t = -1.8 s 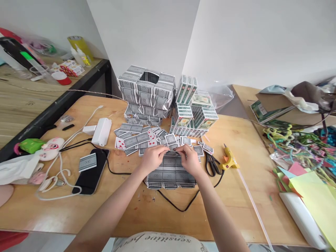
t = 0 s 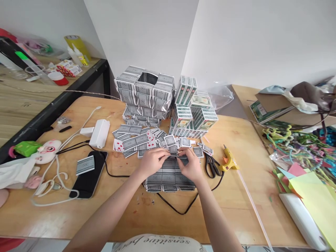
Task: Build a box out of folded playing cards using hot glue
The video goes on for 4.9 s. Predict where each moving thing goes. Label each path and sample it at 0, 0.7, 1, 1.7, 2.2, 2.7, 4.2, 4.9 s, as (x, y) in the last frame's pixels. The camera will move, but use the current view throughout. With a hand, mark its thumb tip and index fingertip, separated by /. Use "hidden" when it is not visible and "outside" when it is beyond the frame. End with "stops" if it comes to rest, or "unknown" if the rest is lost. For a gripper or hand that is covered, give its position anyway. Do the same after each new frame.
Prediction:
yellow hot glue gun: (229, 161) (229, 161) (229, 161) (228, 159) (230, 157) hidden (197, 154) (195, 155)
left hand: (168, 156)/(172, 156) (166, 152)/(171, 150) (166, 152)/(171, 152) (172, 163)/(177, 164) (168, 167)/(173, 169) (167, 162)/(172, 163) stops
right hand: (180, 159)/(180, 157) (182, 152)/(179, 154) (184, 153)/(179, 151) (231, 163)/(235, 166) (224, 156)/(226, 163) unknown

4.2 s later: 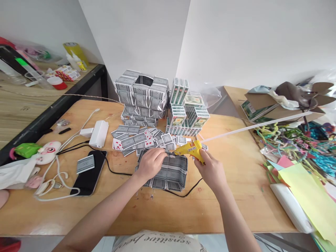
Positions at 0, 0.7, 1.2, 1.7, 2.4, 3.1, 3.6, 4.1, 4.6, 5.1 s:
yellow hot glue gun: (191, 149) (189, 150) (189, 150) (220, 152) (211, 149) (214, 153) stops
left hand: (163, 157)/(167, 157) (165, 156)/(167, 156) (168, 156)/(171, 154) (172, 157)/(170, 159) stops
right hand: (198, 158)/(197, 153) (198, 159)/(195, 152) (199, 158)/(196, 152) (215, 159)/(219, 166) (197, 153)/(198, 148) (177, 154)/(171, 154) stops

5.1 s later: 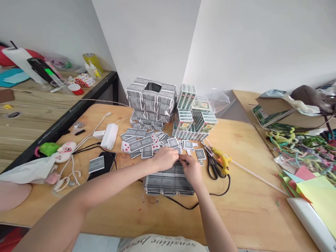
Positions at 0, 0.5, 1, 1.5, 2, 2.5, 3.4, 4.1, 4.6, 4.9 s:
left hand: (177, 160)/(175, 161) (173, 159)/(176, 156) (172, 159)/(173, 155) (171, 155)/(169, 156) (169, 151)/(171, 151) (169, 154)/(174, 153) (169, 159)/(173, 157) (167, 162)/(172, 163) (163, 164)/(173, 161) (164, 163)/(172, 159)
right hand: (183, 161)/(178, 159) (182, 160)/(178, 158) (182, 161)/(178, 164) (181, 161)/(178, 163) (181, 160)/(179, 157) (178, 160)/(173, 155) (191, 152)/(188, 148) (186, 165)/(181, 161) (188, 168)/(182, 163) (186, 167)/(179, 166)

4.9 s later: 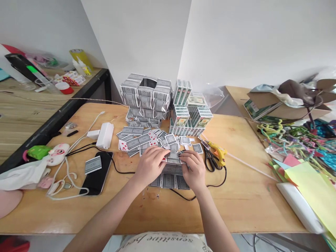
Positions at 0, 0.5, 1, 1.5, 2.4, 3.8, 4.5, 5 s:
folded playing card: (170, 139) (170, 139) (172, 137) (177, 146) (175, 149) stops
left hand: (163, 159)/(170, 154) (161, 157)/(159, 159) (157, 155)/(160, 155) (165, 155)/(169, 149) (170, 152)/(173, 151) stops
right hand: (185, 161)/(178, 161) (181, 147)/(175, 144) (174, 138)/(173, 138) (183, 145)/(180, 138) (182, 149)/(180, 150) (182, 147)/(178, 148) (182, 147)/(179, 148) (180, 149)/(177, 151)

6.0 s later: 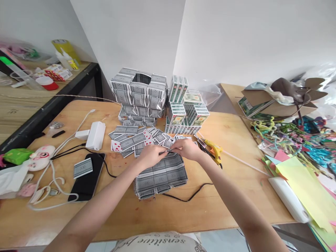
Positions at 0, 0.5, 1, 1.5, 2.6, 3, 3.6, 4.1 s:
left hand: (167, 153)/(167, 155) (166, 155)/(167, 153) (160, 155)/(161, 154) stops

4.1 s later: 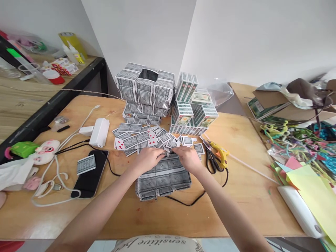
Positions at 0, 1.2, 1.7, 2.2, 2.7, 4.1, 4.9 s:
open playing-card box: (163, 177) (163, 178) (163, 181) (165, 180) (163, 178) (167, 183) (167, 184)
folded playing card: (170, 153) (178, 154) hidden hidden hidden hidden hidden
left hand: (165, 156)/(165, 156) (177, 155)/(176, 154) (169, 160)/(166, 160) (171, 162)/(172, 161) (160, 155)/(155, 161) (157, 155)/(161, 147) (157, 155)/(160, 148)
right hand: (179, 153)/(171, 151) (183, 153)/(180, 152) (185, 159)/(182, 158) (193, 159)/(188, 161) (183, 140)/(178, 139) (177, 144)/(176, 142) (178, 144)/(177, 142)

